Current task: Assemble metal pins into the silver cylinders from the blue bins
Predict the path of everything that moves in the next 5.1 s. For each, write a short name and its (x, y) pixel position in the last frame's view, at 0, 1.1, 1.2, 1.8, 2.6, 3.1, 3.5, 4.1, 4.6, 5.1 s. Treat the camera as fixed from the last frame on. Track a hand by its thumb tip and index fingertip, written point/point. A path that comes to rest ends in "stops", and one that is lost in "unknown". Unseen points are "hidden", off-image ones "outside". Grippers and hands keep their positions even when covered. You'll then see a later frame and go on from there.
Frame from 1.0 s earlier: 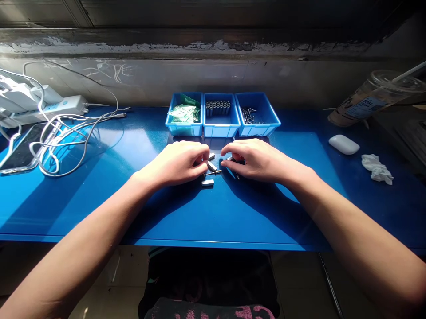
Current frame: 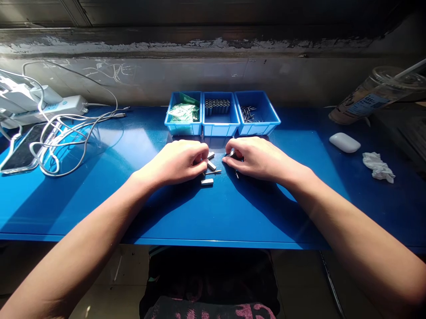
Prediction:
silver metal cylinder: (231, 153) (217, 147) (214, 144) (225, 113) hidden hidden hidden hidden hidden hidden
thin metal pin: (237, 175) (237, 175) (237, 175) (237, 175) (237, 175) (237, 175) (237, 175) (260, 156) (290, 131) hidden
left hand: (205, 163)/(202, 164) (217, 152)/(211, 159) (215, 151)/(210, 155) (214, 144)/(206, 147) (210, 146)/(206, 150) (211, 149)/(207, 151) (209, 149)/(206, 149) (210, 153)/(208, 152) (211, 154)/(209, 152) (204, 156)/(207, 151)
right hand: (225, 160)/(227, 156) (217, 161)/(213, 144) (217, 164)/(212, 137) (223, 118)/(219, 110) (220, 111)/(218, 113) (216, 111)/(216, 111) (225, 103)/(225, 102) (241, 167)/(227, 165) (276, 111)/(288, 130) (259, 116)/(261, 125)

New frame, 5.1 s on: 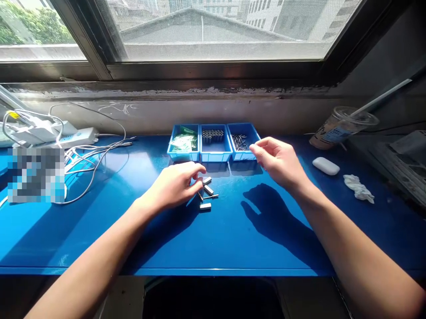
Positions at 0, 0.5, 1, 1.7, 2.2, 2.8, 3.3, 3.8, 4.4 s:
thin metal pin: (211, 197) (211, 197) (222, 199) (231, 199) (242, 200) (255, 152) hidden hidden hidden
left hand: (201, 181)/(204, 176) (190, 189)/(197, 190) (196, 201)/(202, 200) (207, 188)/(201, 187) (204, 184)/(204, 181) (203, 186)/(203, 183) (199, 194)/(203, 192) (200, 197)/(208, 195) (199, 195)/(209, 194)
right hand: (247, 148)/(250, 154) (216, 198)/(213, 197) (227, 200)/(229, 200) (233, 181)/(223, 173) (239, 191)/(240, 193) (253, 147)/(262, 157) (229, 167)/(230, 170) (226, 175)/(226, 174) (225, 183)/(222, 178)

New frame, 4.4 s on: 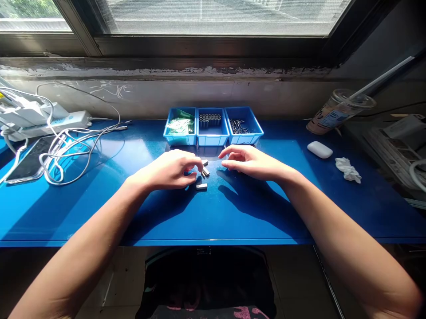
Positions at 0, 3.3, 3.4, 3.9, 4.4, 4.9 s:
silver metal cylinder: (202, 186) (202, 186) (202, 186) (204, 178) (216, 155) (216, 153)
right hand: (221, 163)/(219, 161) (219, 162)/(216, 153) (209, 182)/(202, 164) (207, 179)/(206, 176) (217, 161)/(214, 154) (217, 161)/(217, 152)

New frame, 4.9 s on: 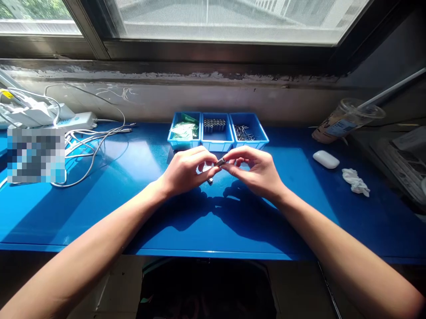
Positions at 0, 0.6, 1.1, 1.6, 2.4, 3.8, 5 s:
silver metal cylinder: (221, 162) (220, 128) hidden hidden hidden hidden hidden
silver metal cylinder: (210, 180) (210, 180) (210, 180) (209, 178) (209, 174) (211, 165) (215, 159)
left hand: (220, 169)/(216, 166) (213, 166)/(213, 166) (213, 169)/(214, 169) (210, 173)/(213, 168) (208, 177)/(205, 174) (212, 169)/(206, 166) (208, 167)/(207, 161)
right hand: (222, 170)/(223, 161) (225, 130)/(220, 128) (221, 128)/(216, 131) (222, 126)/(216, 127) (210, 184)/(206, 165) (210, 170)/(213, 165) (215, 161)/(211, 153)

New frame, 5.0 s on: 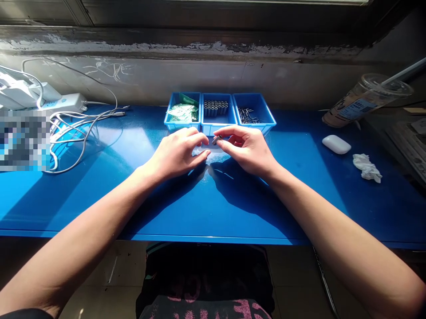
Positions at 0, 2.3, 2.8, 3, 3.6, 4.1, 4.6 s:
right hand: (216, 143)/(212, 136) (212, 149)/(208, 144) (210, 156)/(206, 153) (210, 157)/(206, 153) (209, 159)/(205, 153) (210, 158)/(205, 155) (213, 158)/(204, 155)

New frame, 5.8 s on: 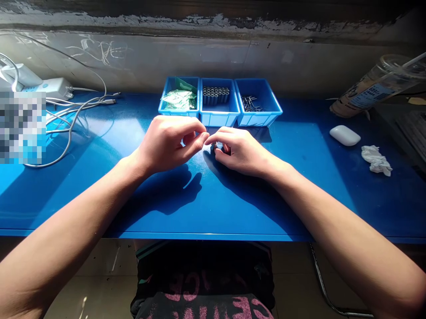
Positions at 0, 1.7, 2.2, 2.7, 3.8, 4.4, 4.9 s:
left hand: (207, 137)/(203, 142) (179, 233)/(181, 233) unknown

